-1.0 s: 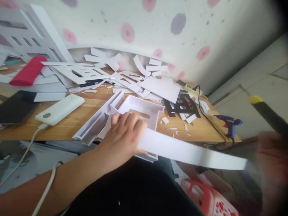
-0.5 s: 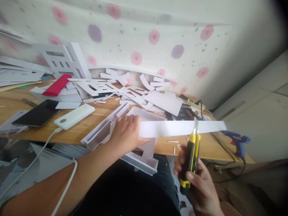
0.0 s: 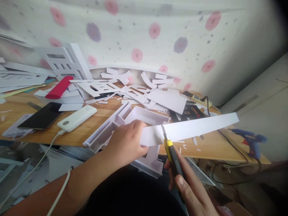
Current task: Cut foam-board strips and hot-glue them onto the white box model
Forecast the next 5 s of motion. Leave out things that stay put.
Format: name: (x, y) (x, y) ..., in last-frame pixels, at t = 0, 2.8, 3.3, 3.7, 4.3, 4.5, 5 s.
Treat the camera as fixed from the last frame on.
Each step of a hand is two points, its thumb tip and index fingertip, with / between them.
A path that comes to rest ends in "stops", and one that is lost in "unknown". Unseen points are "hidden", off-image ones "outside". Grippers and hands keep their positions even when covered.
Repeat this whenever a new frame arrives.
yellow and black utility knife: hidden (165, 158) (168, 163) (185, 170) (185, 140) stops
long white foam-board strip: (182, 130) (181, 118) (185, 113) (164, 99) (189, 111) (221, 121) (195, 135)
short white foam-board piece: hidden hidden hidden hidden hidden (129, 139) (118, 131)
left hand: (142, 140)/(143, 130) (146, 135)/(142, 126) (142, 132)/(140, 122) (134, 122)/(128, 108) (135, 132)/(136, 115) (137, 150)/(135, 123) (145, 164)/(141, 111)

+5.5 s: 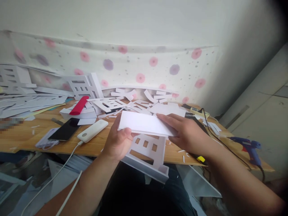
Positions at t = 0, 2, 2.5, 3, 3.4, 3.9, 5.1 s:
yellow and black utility knife: (194, 155) (194, 155) (194, 155) (194, 155) (188, 147) (171, 140) (211, 152)
long white foam-board strip: (164, 126) (168, 150) (169, 150) (185, 98) (162, 78) (177, 82) (174, 79)
short white foam-board piece: (142, 133) (150, 147) (150, 147) (147, 137) (141, 136) (144, 142) (143, 138)
left hand: (132, 125)/(135, 111) (145, 149)/(145, 150) (146, 149)/(146, 150) (151, 140)/(154, 137) (147, 135)/(149, 129) (151, 140)/(153, 137) (147, 137)/(150, 138)

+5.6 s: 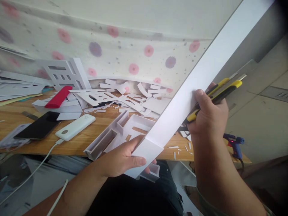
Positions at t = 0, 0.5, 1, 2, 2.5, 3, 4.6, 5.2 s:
yellow and black utility knife: (216, 97) (192, 112) (197, 119) (186, 122) (184, 123) (186, 130) (191, 141) (191, 141)
long white foam-board strip: (198, 81) (174, 114) (180, 116) (175, 123) (174, 124) (170, 123) stops
short white foam-board piece: hidden hidden hidden (130, 144) (125, 140) (134, 145) (173, 150) (202, 136)
short white foam-board piece: (144, 156) (145, 162) (141, 155) (127, 143) (121, 141) (130, 146) (134, 145) (113, 134)
left hand: (149, 161)/(155, 147) (144, 172)/(150, 162) (145, 153)/(144, 136) (133, 154)/(136, 131) (129, 133)/(126, 120) (137, 133)/(134, 125) (137, 151)/(140, 142) (116, 136)/(120, 133)
right hand: (199, 90)/(208, 86) (178, 105)/(183, 101) (184, 111)/(188, 109) unknown

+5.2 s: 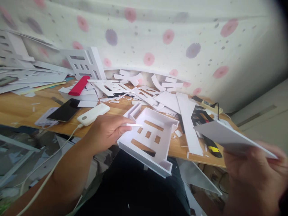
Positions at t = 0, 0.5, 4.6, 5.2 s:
short white foam-board piece: (232, 139) (177, 141) (142, 148) (142, 151)
short white foam-board piece: (128, 125) hidden (124, 157) (123, 162)
right hand: (244, 145)/(247, 145) (183, 148)/(183, 146) unknown

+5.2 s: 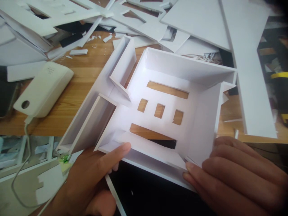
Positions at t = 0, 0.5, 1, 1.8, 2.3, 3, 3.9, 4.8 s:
short white foam-board piece: (151, 150) (152, 151) (152, 163) (151, 148) (149, 164) (150, 157) (163, 158) (193, 173)
short white foam-board piece: (115, 195) (115, 198) outside hidden hidden hidden hidden hidden
left hand: (114, 208)/(123, 147) (112, 209)/(126, 148) (117, 204)/(127, 148) (114, 172)/(124, 149) (92, 163)/(112, 143) (129, 161)/(140, 142) (144, 157)/(149, 165) (157, 152)/(161, 140)

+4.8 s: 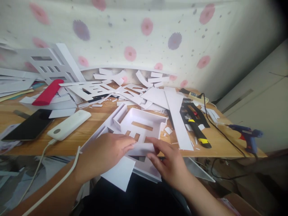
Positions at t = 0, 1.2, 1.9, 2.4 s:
long white foam-board strip: (177, 118) (176, 118) (175, 112) (137, 75)
short white foam-board piece: (140, 149) (115, 126) (118, 137) (149, 127)
short white foam-board piece: (118, 172) (94, 154) (84, 144) (84, 144)
left hand: (129, 143)/(133, 144) (117, 132)/(116, 116) (126, 136)/(127, 125) (153, 117)/(159, 112)
right hand: (150, 154)/(148, 140) (188, 137)/(192, 143) (180, 136)/(184, 127) (147, 150)/(156, 122)

